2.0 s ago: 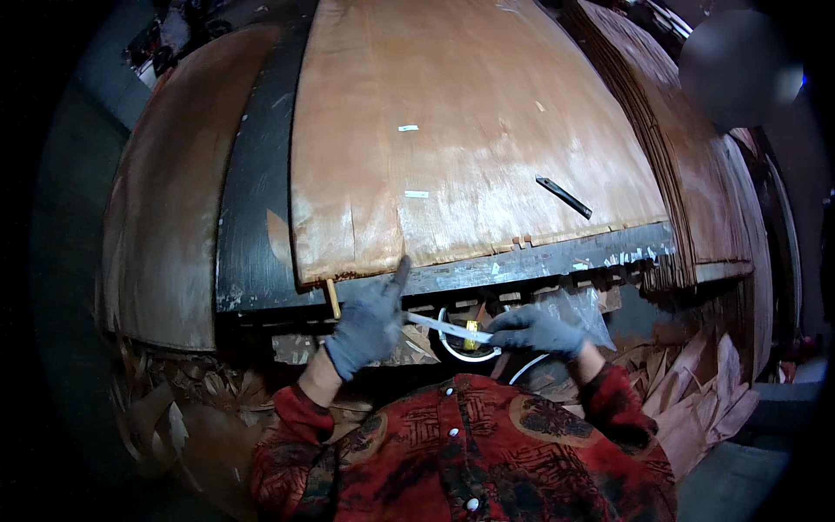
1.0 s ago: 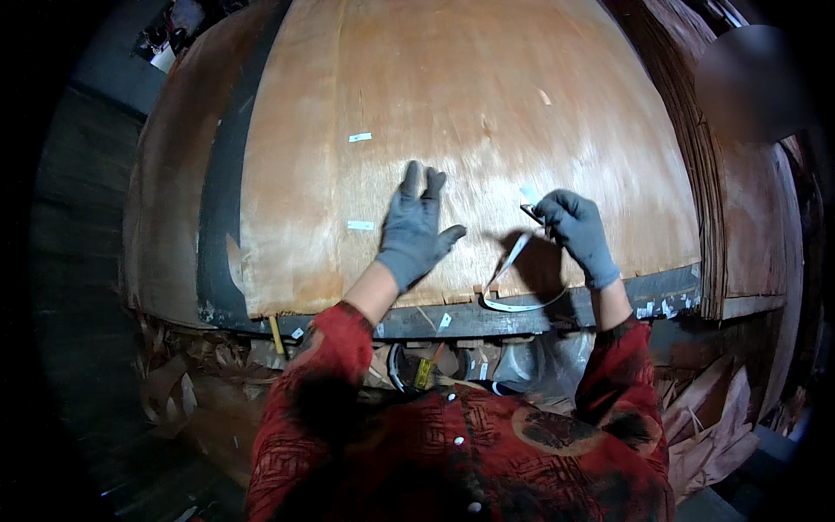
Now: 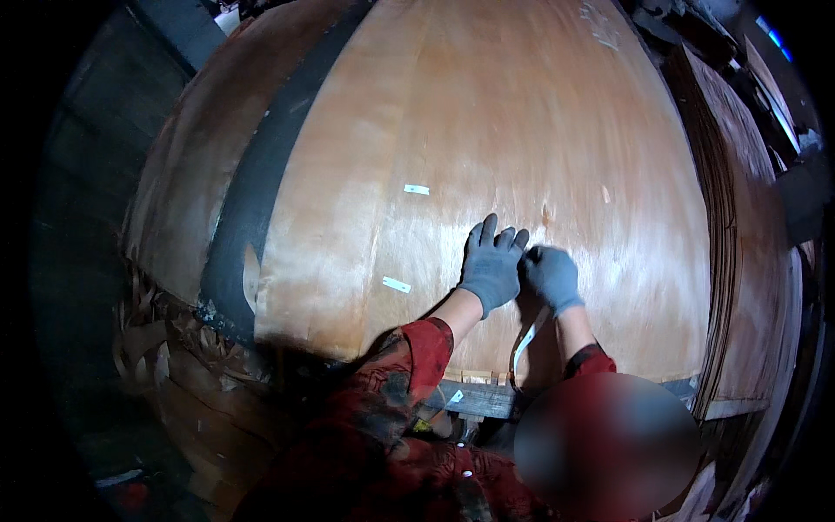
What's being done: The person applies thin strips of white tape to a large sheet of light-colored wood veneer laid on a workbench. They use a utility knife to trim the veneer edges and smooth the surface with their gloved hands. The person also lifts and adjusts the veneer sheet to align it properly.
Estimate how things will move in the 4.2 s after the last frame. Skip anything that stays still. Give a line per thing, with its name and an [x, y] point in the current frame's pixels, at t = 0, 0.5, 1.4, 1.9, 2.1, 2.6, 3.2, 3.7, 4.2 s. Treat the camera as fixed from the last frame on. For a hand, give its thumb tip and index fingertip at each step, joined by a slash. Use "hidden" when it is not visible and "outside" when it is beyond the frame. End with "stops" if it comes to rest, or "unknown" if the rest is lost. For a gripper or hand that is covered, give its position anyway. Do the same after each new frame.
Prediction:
long white tape strip: [527, 337] [517, 354] hidden hidden hidden hidden [245, 167] [198, 245] [148, 282]
large light wood veneer sheet: [489, 170] [489, 170] [489, 170] [489, 170] [489, 170] [489, 170] [489, 170] [489, 170] [459, 96]
left hand: [510, 264]/[519, 232] [443, 310]/[459, 263] [197, 380]/[194, 358] [165, 298]/[165, 278] [158, 276]/[162, 259] [181, 190]/[188, 172] [249, 95]/[261, 79] [391, 63]/[418, 36] [412, 73]/[437, 57]
right hand: [520, 256]/[526, 260] [516, 301]/[515, 295] [491, 277]/[503, 286] [478, 305]/[489, 317] [490, 383]/[502, 384] outside [277, 130]/[285, 136] [117, 274]/[131, 281] [85, 301]/[102, 332]

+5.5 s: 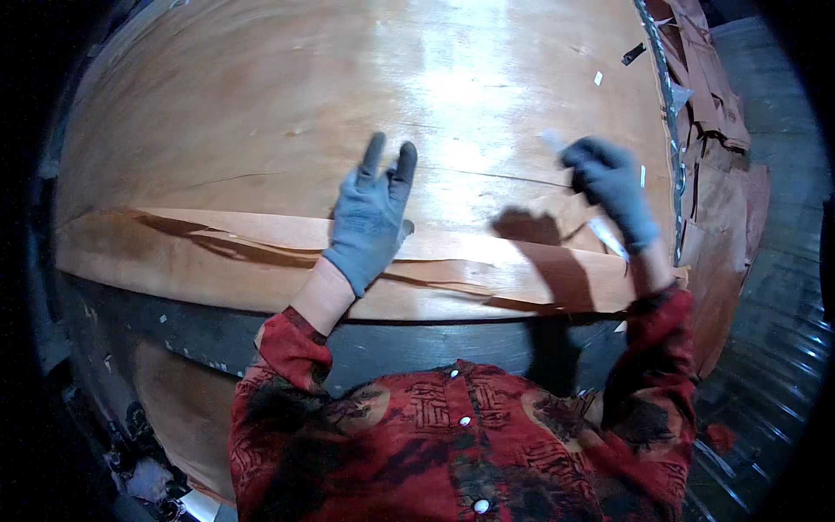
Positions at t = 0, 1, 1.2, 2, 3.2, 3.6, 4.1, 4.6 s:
long white tape strip: [603, 235] [591, 230] [532, 231] [422, 174] [615, 206] [455, 169] [271, 156] hidden
large light wood veneer sheet: [372, 150] [187, 128] stops
left hand: [399, 218]/[403, 148] [437, 208]/[442, 142] [433, 206]/[414, 136] [408, 199]/[381, 129] [435, 201]/[436, 157] [304, 201]/[264, 158] [264, 218]/[207, 199] [252, 220]/[196, 210]
right hand: [572, 151]/[565, 160] [497, 170]/[491, 186] [473, 149]/[475, 161] [436, 170]/[441, 161] [688, 135]/[677, 122] [565, 107]/[554, 111] [277, 152]/[284, 155] [228, 179]/[239, 164]

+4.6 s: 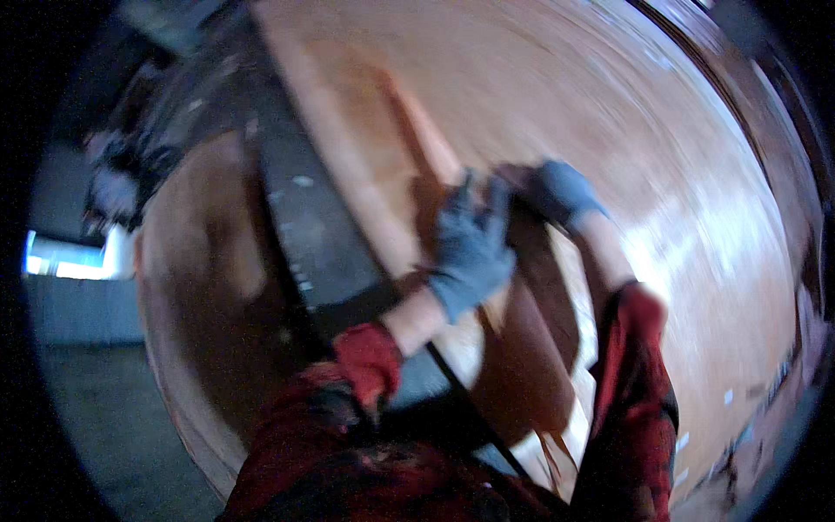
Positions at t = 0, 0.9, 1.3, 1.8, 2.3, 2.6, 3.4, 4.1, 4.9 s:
long white tape strip: hidden hidden [605, 206] [675, 307] [688, 300] [561, 272] hidden hidden outside
left hand: [496, 244]/[482, 181] [543, 227]/[537, 194] [535, 228]/[535, 190] [528, 230]/[535, 196] [513, 225]/[550, 203] [519, 238]/[545, 220] [578, 248]/[576, 191] [617, 246]/[610, 195] [617, 421]/[662, 409]
right hand: [509, 186]/[522, 187] [550, 209]/[559, 216] [614, 223]/[608, 228] [726, 324]/[720, 328] [693, 312]/[689, 295] [576, 280]/[581, 278] [583, 267]/[605, 280] [632, 330]/[629, 329] outside

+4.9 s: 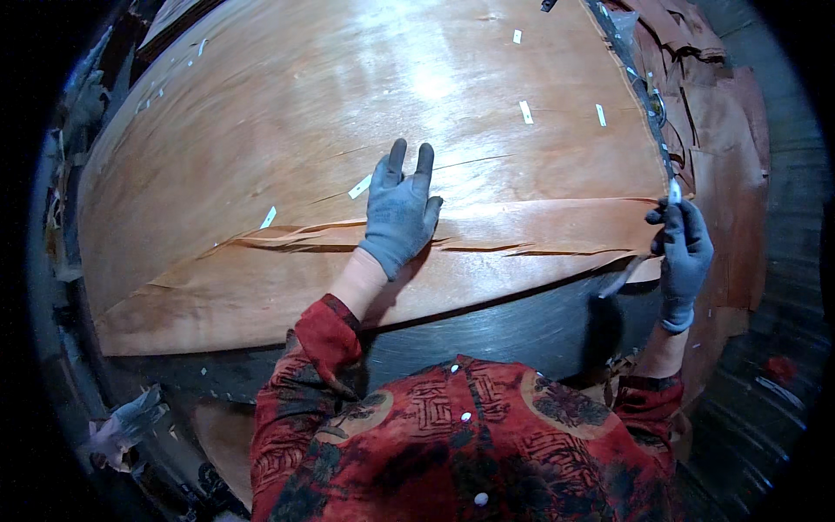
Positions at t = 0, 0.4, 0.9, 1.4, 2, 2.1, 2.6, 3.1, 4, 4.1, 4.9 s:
long white tape strip: [626, 271] [506, 135] [471, 144] [472, 128] [459, 137] [459, 137] [472, 124] [482, 126] [466, 131] [466, 129] [474, 129]
large light wood veneer sheet: [365, 150] [365, 150] [363, 150] [369, 143] [368, 145] [368, 145] [371, 142] [376, 137] [382, 138] [382, 138] [392, 134]
left hand: [434, 197]/[429, 144] [419, 181]/[410, 133] [427, 170]/[430, 120] [423, 149]/[418, 102] [426, 156]/[418, 104] [428, 157]/[421, 101] [437, 151]/[428, 100] [438, 154]/[432, 101] [442, 150]/[436, 92] [438, 153]/[430, 93] [445, 153]/[441, 93]
right hand: [672, 209]/[663, 198] [508, 159]/[512, 141] [485, 154]/[483, 145] [478, 156]/[473, 127] [467, 153]/[461, 136] [466, 154]/[461, 137] [473, 150]/[472, 122] [478, 142]/[475, 121] [469, 150]/[459, 122] [468, 148]/[460, 124] [475, 146]/[469, 120]

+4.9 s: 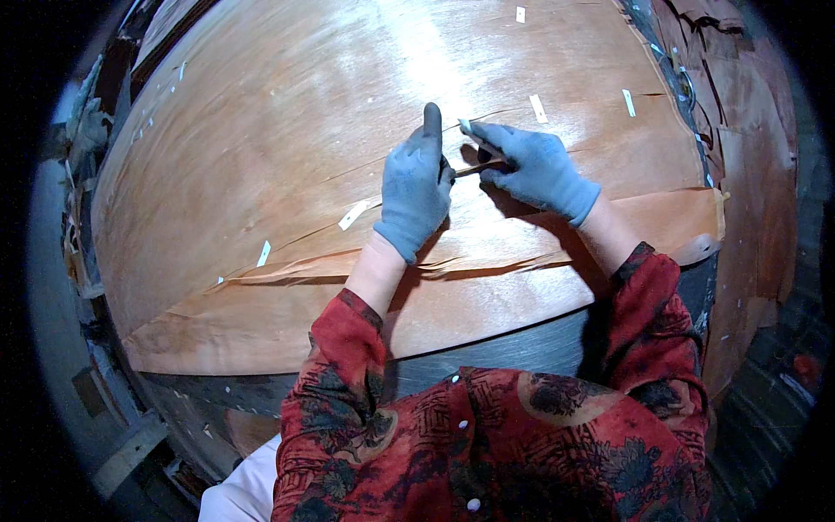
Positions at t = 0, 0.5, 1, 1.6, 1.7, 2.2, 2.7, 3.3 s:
long white tape strip: [478, 138] [468, 137] [461, 144] [462, 135] [464, 136] [572, 184] [532, 238] [540, 237]
left hand: [447, 166]/[431, 101] [448, 162]/[434, 99] [450, 162]/[425, 101] [444, 169]/[425, 105] [442, 167]/[424, 104] [440, 163]/[419, 106] [438, 156]/[434, 108] [461, 162]/[462, 106]
right hand: [479, 160]/[470, 127] [473, 162]/[463, 130] [463, 166]/[453, 136] [470, 161]/[461, 127] [470, 161]/[461, 127] [566, 118]/[546, 124] [528, 159]/[505, 165] [528, 154]/[510, 168]

